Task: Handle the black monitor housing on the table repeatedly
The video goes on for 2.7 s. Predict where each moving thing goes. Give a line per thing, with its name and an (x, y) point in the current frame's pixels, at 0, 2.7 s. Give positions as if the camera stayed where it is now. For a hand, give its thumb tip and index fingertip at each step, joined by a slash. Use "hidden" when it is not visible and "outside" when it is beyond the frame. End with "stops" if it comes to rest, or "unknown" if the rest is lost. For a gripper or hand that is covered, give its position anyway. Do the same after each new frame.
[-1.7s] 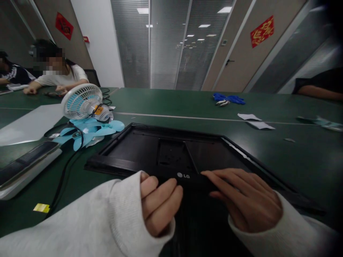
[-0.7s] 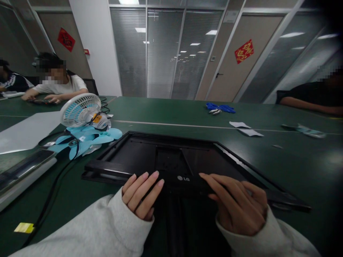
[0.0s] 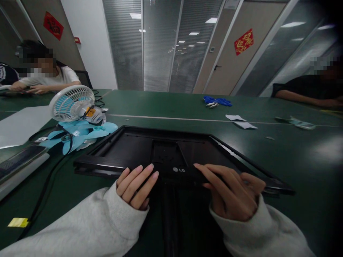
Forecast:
left hand: (149, 195)/(156, 175) (146, 174)/(155, 170)

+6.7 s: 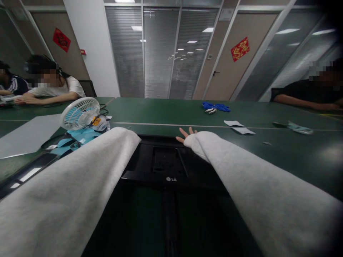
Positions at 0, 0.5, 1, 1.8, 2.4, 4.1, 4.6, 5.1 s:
black LG monitor housing: hidden (169, 161) (169, 162) (172, 159) (248, 149) hidden hidden (262, 153)

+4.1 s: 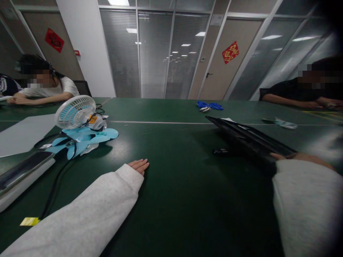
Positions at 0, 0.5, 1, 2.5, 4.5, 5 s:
black LG monitor housing: hidden hidden (252, 144) (169, 146) (164, 148) (162, 148)

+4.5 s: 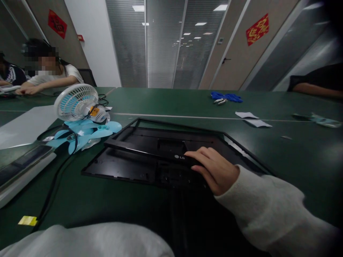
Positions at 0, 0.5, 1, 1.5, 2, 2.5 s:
right hand: (196, 165)/(185, 156) (203, 173)/(187, 162) (205, 181)/(189, 169) (201, 184)/(188, 174) (206, 179)/(191, 169) (206, 180)/(192, 168)

